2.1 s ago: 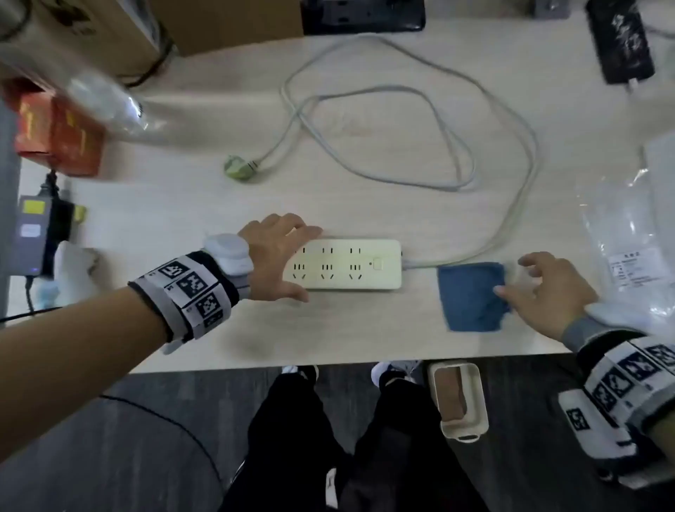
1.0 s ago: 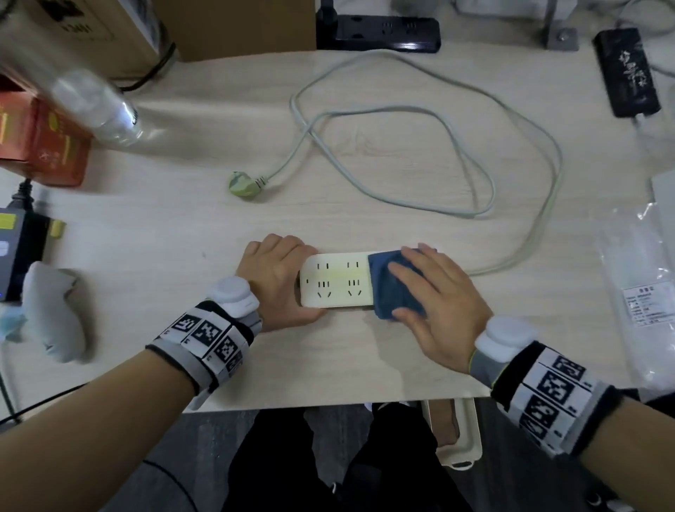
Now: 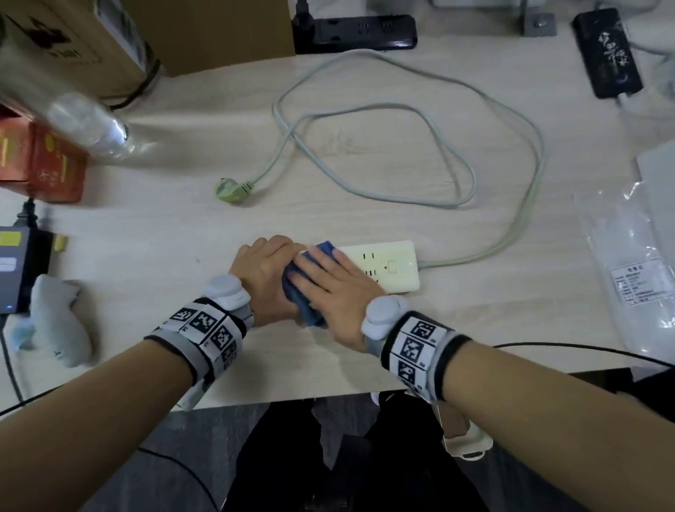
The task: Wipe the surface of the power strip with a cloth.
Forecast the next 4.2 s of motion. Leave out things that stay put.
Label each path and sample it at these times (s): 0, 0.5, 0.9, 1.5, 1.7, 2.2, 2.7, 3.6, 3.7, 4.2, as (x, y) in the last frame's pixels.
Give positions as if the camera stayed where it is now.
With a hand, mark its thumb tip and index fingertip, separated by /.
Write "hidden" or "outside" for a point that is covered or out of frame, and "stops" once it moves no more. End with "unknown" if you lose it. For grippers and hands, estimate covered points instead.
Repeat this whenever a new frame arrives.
blue cloth: (309, 283) (327, 280) (380, 272) (361, 274) (399, 276) (357, 274) (317, 272) (317, 275) (360, 272) (309, 275)
right hand: (320, 315)/(295, 271) (348, 302)/(322, 272) (390, 293)/(374, 262) (375, 292)/(358, 261) (418, 303)/(396, 263) (370, 294)/(355, 263) (318, 303)/(308, 260) (341, 302)/(314, 269) (377, 297)/(353, 261) (320, 303)/(295, 263)

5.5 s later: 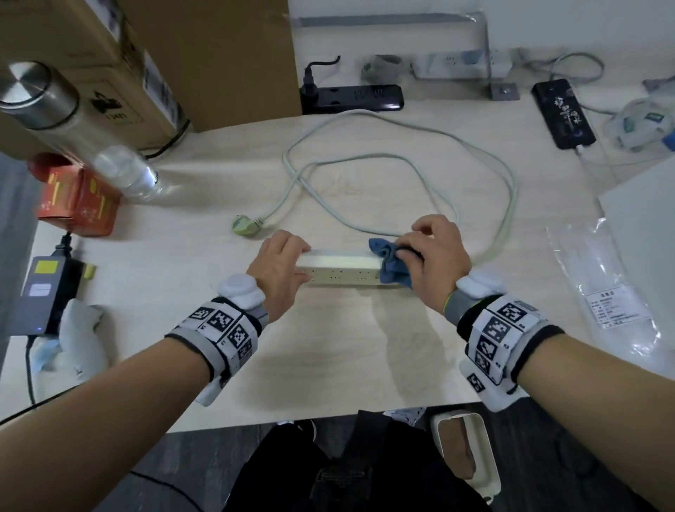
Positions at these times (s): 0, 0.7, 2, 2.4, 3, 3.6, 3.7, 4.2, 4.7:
white power strip with cord: (353, 268) (342, 267) (344, 275) (345, 274) (344, 273) (344, 278) (343, 282) (339, 282) (348, 273)
blue cloth: (392, 262) (301, 269) (371, 265) (310, 277) (334, 270) (407, 257) (405, 255) (388, 275) (386, 258)
left hand: (307, 278)/(304, 253) (299, 279)/(289, 265) (294, 291)/(290, 269) (292, 287)/(289, 271) (294, 289)/(287, 271) (295, 274)/(293, 265) (295, 274)/(296, 272) (310, 328)/(303, 259) (300, 273)/(308, 263)
right hand: (406, 250)/(400, 246) (320, 286)/(305, 274) (388, 279)/(369, 276) (328, 293)/(312, 293) (358, 286)/(338, 279) (425, 263)/(411, 249) (422, 252)/(408, 240) (406, 272)/(391, 261) (410, 255)/(391, 247)

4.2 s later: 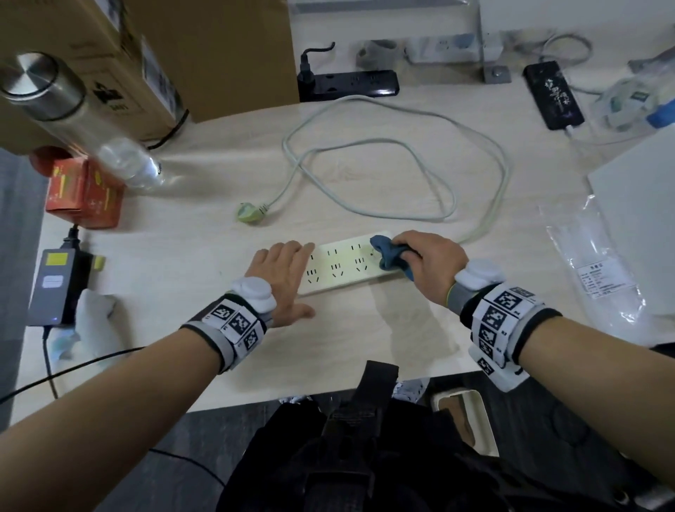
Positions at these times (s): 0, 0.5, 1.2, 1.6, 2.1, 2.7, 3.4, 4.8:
white power strip with cord: (344, 263) (353, 254) (343, 248) (349, 246) (351, 248) (350, 247) (350, 248) (345, 288)
blue cloth: (391, 254) (390, 237) (355, 251) (323, 255) (385, 236) (371, 248) (343, 248) (420, 250)
left hand: (318, 308)/(309, 243) (307, 255)/(313, 247) (303, 256)/(309, 250) (302, 257)/(310, 250) (307, 256)/(312, 248) (307, 256)/(308, 251) (308, 257)/(311, 251) (302, 266)/(305, 277)
right hand: (408, 251)/(394, 241) (413, 233)/(394, 226) (370, 254)/(361, 247) (335, 266)/(329, 251) (400, 217)/(389, 217) (374, 260)/(372, 231) (364, 263)/(353, 255) (437, 250)/(427, 246)

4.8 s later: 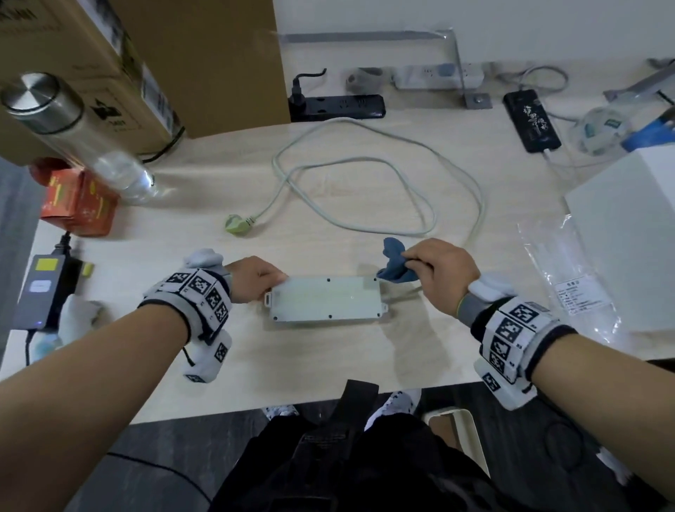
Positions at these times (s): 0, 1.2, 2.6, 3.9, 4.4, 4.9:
white power strip with cord: (326, 299) (338, 300) (345, 281) stops
blue cloth: (398, 263) (312, 293) (370, 262) (338, 284) (374, 282) (361, 270)
left hand: (284, 276)/(287, 288) (303, 327)/(296, 282) (319, 304)/(306, 283) (318, 306)/(306, 284) (316, 306)/(308, 276) (317, 306)/(310, 276)
right hand: (413, 263)/(404, 259) (334, 316)/(329, 309) (372, 277)/(372, 269) (364, 263)/(363, 244) (388, 289)/(386, 290) (355, 274)/(367, 289)

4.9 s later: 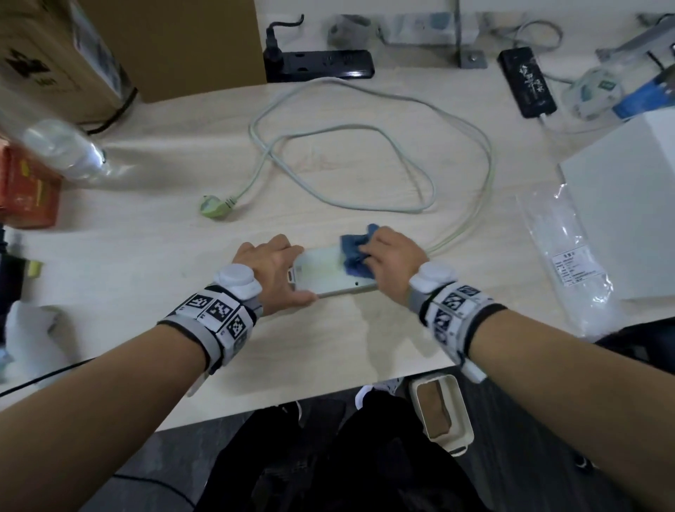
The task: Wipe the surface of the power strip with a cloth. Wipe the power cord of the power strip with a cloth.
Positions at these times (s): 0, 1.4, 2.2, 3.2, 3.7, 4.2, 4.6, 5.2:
white power strip with cord: (345, 268) (352, 261) (354, 263) (349, 267) (352, 264) (354, 268) (357, 263) (366, 238)
blue cloth: (360, 253) (310, 268) (327, 265) (388, 251) (308, 267) (411, 248) (457, 240) (461, 220)
left hand: (315, 296)/(304, 262) (321, 295)/(308, 271) (321, 296)/(299, 260) (316, 300)/(304, 254) (313, 296)/(301, 272) (322, 299)/(306, 249) (391, 292)/(380, 234) (392, 246)/(387, 220)
right hand: (355, 259)/(366, 273) (329, 298)/(315, 275) (339, 286)/(330, 265) (408, 280)/(395, 254) (315, 305)/(309, 277) (424, 246)/(426, 256) (480, 235)/(472, 248) (483, 224)/(467, 213)

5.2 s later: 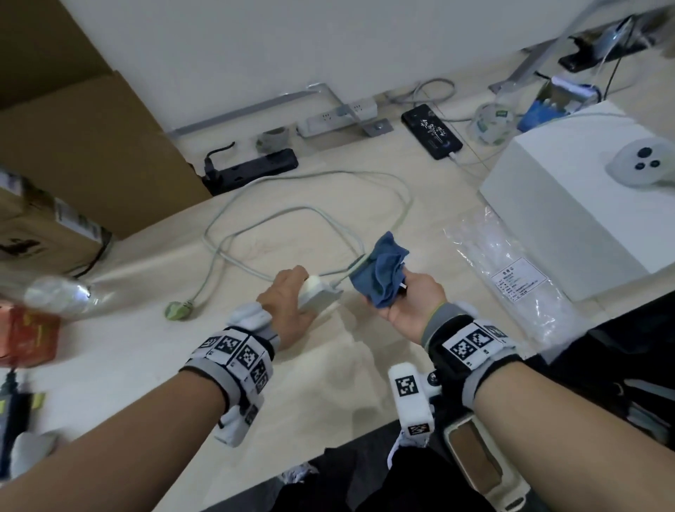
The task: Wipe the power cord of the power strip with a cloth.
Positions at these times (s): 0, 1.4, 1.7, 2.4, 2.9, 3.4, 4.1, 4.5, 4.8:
white power strip with cord: (292, 309) (291, 272) (285, 270) (294, 312) (278, 319) (251, 319) (228, 323) (241, 328) (216, 349)
blue cloth: (380, 270) (357, 223) (357, 236) (338, 219) (321, 215) (331, 229) (294, 240) (317, 227) (345, 230)
left hand: (318, 310)/(307, 289) (330, 268)/(294, 221) (326, 268)/(289, 223) (339, 310)/(310, 233) (318, 310)/(294, 250) (297, 334)/(282, 267) (271, 334)/(267, 280) (287, 342)/(290, 285) (269, 366)/(290, 314)
right hand: (396, 270)/(380, 264) (325, 228)/(337, 214) (370, 213)/(365, 212) (336, 225)/(326, 214) (342, 189)/(313, 194) (332, 188)/(335, 209) (296, 221)/(286, 240) (327, 215)/(307, 229) (349, 213)/(333, 227)

